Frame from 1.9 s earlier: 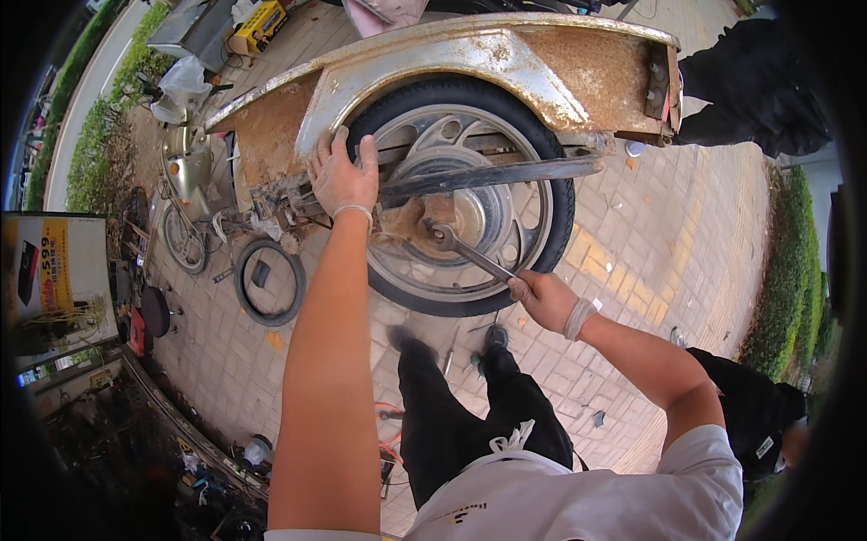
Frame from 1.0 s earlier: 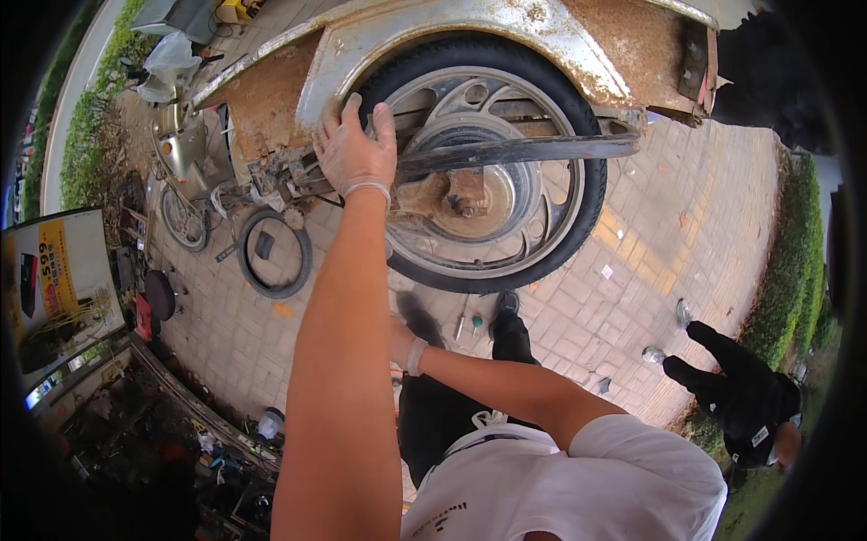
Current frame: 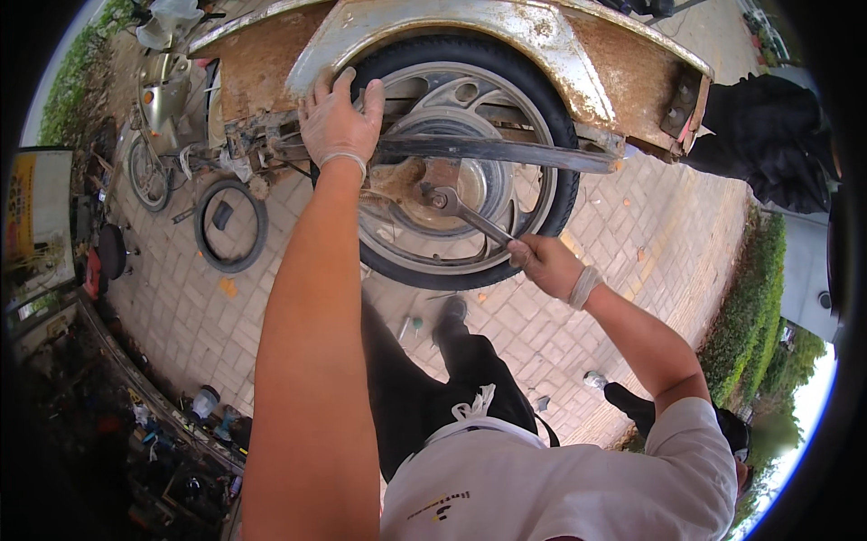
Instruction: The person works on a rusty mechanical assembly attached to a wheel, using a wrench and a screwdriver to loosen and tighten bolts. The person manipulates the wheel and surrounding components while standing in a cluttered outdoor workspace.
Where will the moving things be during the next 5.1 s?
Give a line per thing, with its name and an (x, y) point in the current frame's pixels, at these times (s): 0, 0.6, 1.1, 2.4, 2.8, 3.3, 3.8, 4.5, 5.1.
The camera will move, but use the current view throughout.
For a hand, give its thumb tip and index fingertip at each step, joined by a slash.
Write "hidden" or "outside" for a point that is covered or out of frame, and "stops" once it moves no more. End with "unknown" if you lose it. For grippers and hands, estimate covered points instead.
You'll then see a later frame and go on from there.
large steel wrench: (485, 226) (444, 269) (495, 193) (487, 216) (490, 254) (352, 269) (526, 251) (507, 200) (378, 258)
left hand: (376, 84)/(349, 69) (379, 87)/(353, 72) (377, 85)/(349, 70) (376, 87)/(350, 74) (376, 87)/(350, 76) (377, 90)/(355, 80) (374, 87)/(350, 76) (376, 87)/(352, 75) (382, 91)/(364, 78)
right hand: (509, 245)/(518, 261) (453, 293)/(451, 304) (524, 192)/(543, 195) (503, 230)/(521, 248) (499, 288)/(510, 301) (306, 286)/(300, 312) (570, 279)/(587, 272) (554, 218)/(583, 218) (304, 254)/(298, 270)

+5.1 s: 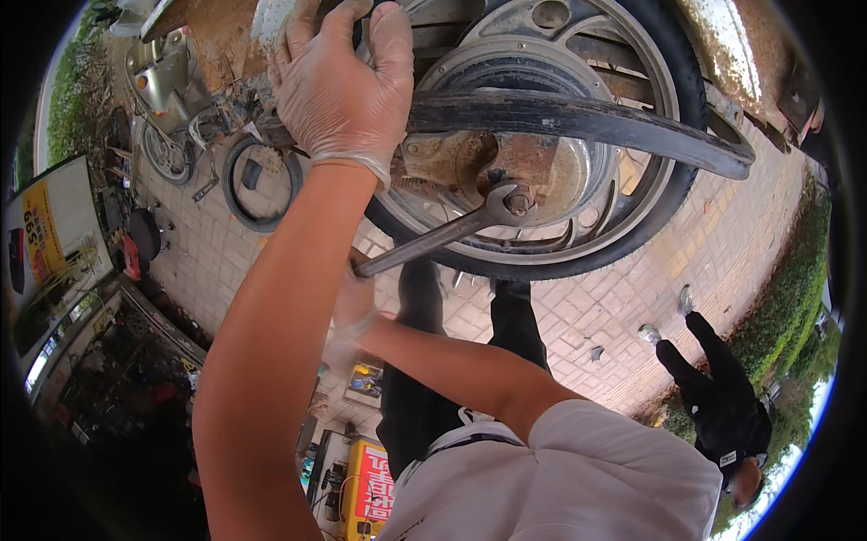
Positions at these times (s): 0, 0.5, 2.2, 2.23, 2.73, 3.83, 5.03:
large steel wrench: (427, 243) (390, 273) (484, 276) (467, 276) (457, 275) (522, 252) (445, 275)
left hand: (403, 16)/(371, 1) (398, 19)/(368, 11) (403, 21)/(373, 6) (399, 20)/(369, 7) (381, 14)/(357, 8) (374, 12)/(347, 9) outside/(379, 56)
right hand: (330, 248)/(325, 270) (349, 276)/(352, 310) (420, 315)/(429, 336) (403, 306)/(410, 327) (449, 284)/(438, 299) (520, 289)/(518, 306) (408, 331)/(417, 352)

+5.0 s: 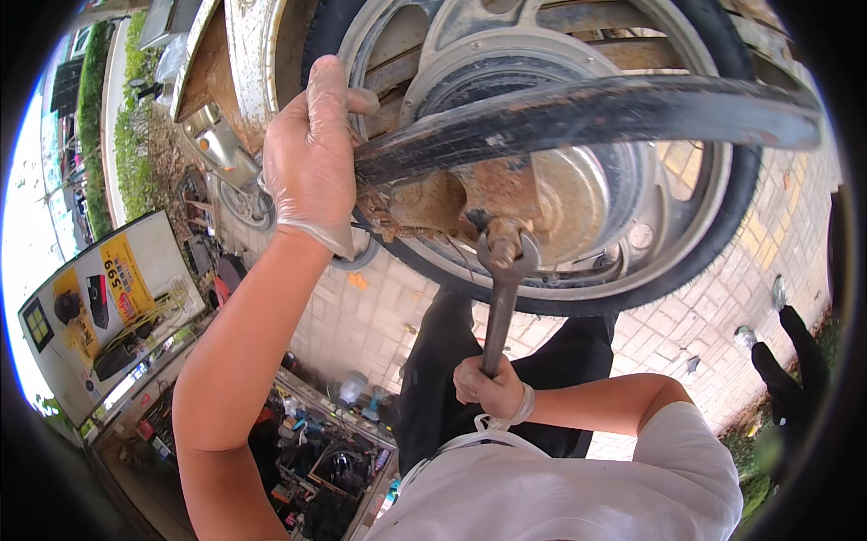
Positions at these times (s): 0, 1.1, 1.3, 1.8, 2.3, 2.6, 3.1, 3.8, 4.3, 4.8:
large steel wrench: (500, 314) (502, 269) (531, 326) (599, 271) (586, 270) (555, 279) (534, 290) (550, 341) (499, 286) (522, 309)
left hand: (332, 59)/(364, 113) (376, 69)/(394, 114) (363, 69)/(381, 99) (364, 69)/(359, 85) (377, 76)/(374, 101) (613, 120)/(523, 36) (752, 146)/(748, 142) (781, 178)/(770, 166) (750, 164)/(746, 129) (758, 159)/(753, 159)
right hand: (461, 372)/(470, 393) (463, 321)/(462, 340) (524, 375)/(516, 386) (640, 351)/(640, 355) (604, 339)/(610, 359) (582, 357)/(618, 376) (571, 382)/(577, 383) (562, 400)/(568, 413) (534, 373)/(549, 394) (529, 384)/(529, 385)

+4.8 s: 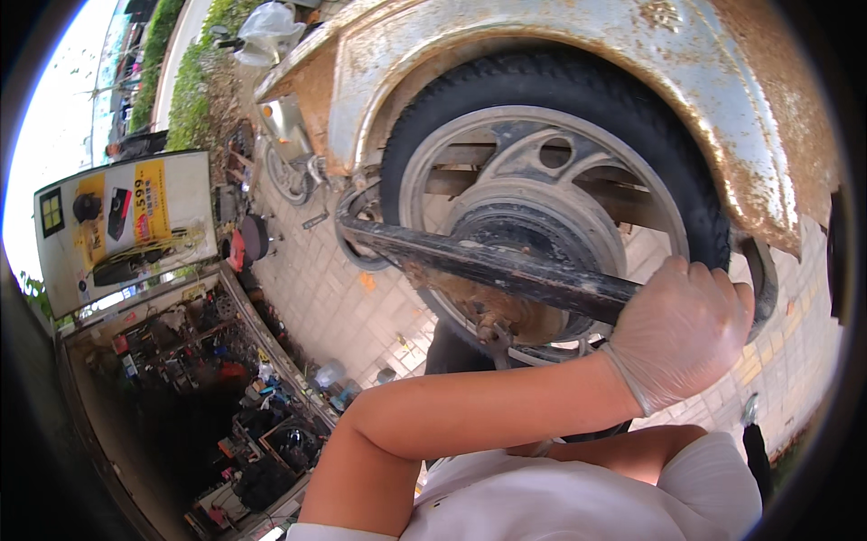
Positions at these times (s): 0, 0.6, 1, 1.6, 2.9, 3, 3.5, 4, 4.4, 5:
large steel wrench: (501, 357) (568, 355) (617, 351) (554, 390) (518, 384) (506, 388) (510, 387) (510, 387) (510, 387) hidden
small silver wrench: hidden hidden (549, 299) (549, 299) (549, 299) (549, 299) (549, 299) (549, 295) (534, 300) (375, 393)
green-handled screwdriver: (544, 347) (544, 347) (544, 347) (544, 347) (544, 347) (544, 347) (544, 347) (546, 342) (530, 351) (480, 402)
left hand: (712, 315)/(705, 316) (729, 324)/(718, 275) (421, 312)/(428, 305) (430, 218)/(437, 210) (427, 233)/(452, 219) (424, 229)/(451, 213) (420, 330)/(436, 329) (535, 276)/(542, 272) (516, 287)/(517, 283) (406, 375)/(415, 367)
right hand: (485, 421)/(485, 421) (512, 388)/(517, 397) (553, 434)/(558, 446) (516, 447)/(514, 458) (481, 405)/(484, 403) (473, 413)/(473, 412) (503, 380)/(503, 380) (541, 337)/(549, 342) (525, 345)/(530, 348) (476, 396)/(484, 386)

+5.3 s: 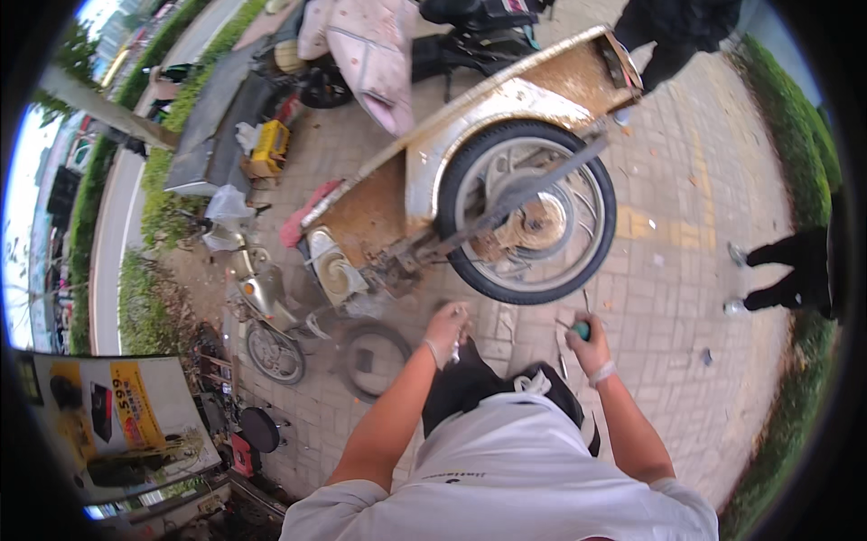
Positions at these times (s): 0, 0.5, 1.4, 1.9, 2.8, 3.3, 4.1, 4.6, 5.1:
small silver wrench: (455, 349) (470, 285) (494, 286) (500, 276) (537, 273) hidden hidden hidden hidden
green-handled screwdriver: (580, 329) (528, 248) (495, 273) (498, 265) (529, 262) (524, 265) (527, 264) (524, 261) (509, 263)
left hand: (466, 313)/(470, 309) (474, 290)/(480, 292) (494, 289)/(501, 287) (498, 279)/(503, 292) (513, 272)/(520, 274) (515, 274)/(522, 278) (510, 268)/(519, 275) stops
right hand: (566, 336)/(575, 322) (511, 262)/(530, 232) (494, 289)/(505, 264) (497, 279)/(505, 252) (530, 247)/(532, 261) (516, 272)/(536, 250) (524, 280)/(532, 252) (521, 254)/(532, 258) (512, 261)/(515, 254)

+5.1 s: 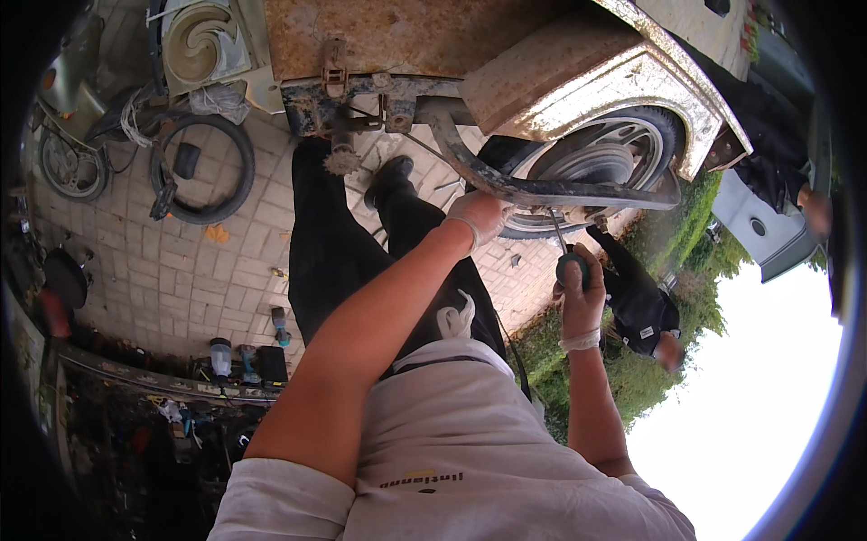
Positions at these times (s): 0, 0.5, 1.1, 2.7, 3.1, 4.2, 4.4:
small silver wrench: hidden hidden (505, 206) (508, 199) (486, 176) (488, 182) (483, 175)
green-handled screwdriver: (569, 261) (575, 261) (566, 263) (549, 241) (530, 214) (541, 224) (535, 232)
left hand: (514, 207)/(505, 206) (514, 206)/(505, 205) (496, 215)/(493, 211) (474, 165)/(472, 158) (479, 183)/(473, 181) (480, 191)/(476, 190) (470, 187)/(465, 190)
right hand: (574, 266)/(572, 247) (588, 261)/(569, 255) (592, 255)/(572, 251) (537, 253)/(557, 223) (525, 221)/(533, 211) (536, 235)/(537, 222) (526, 247)/(529, 231)

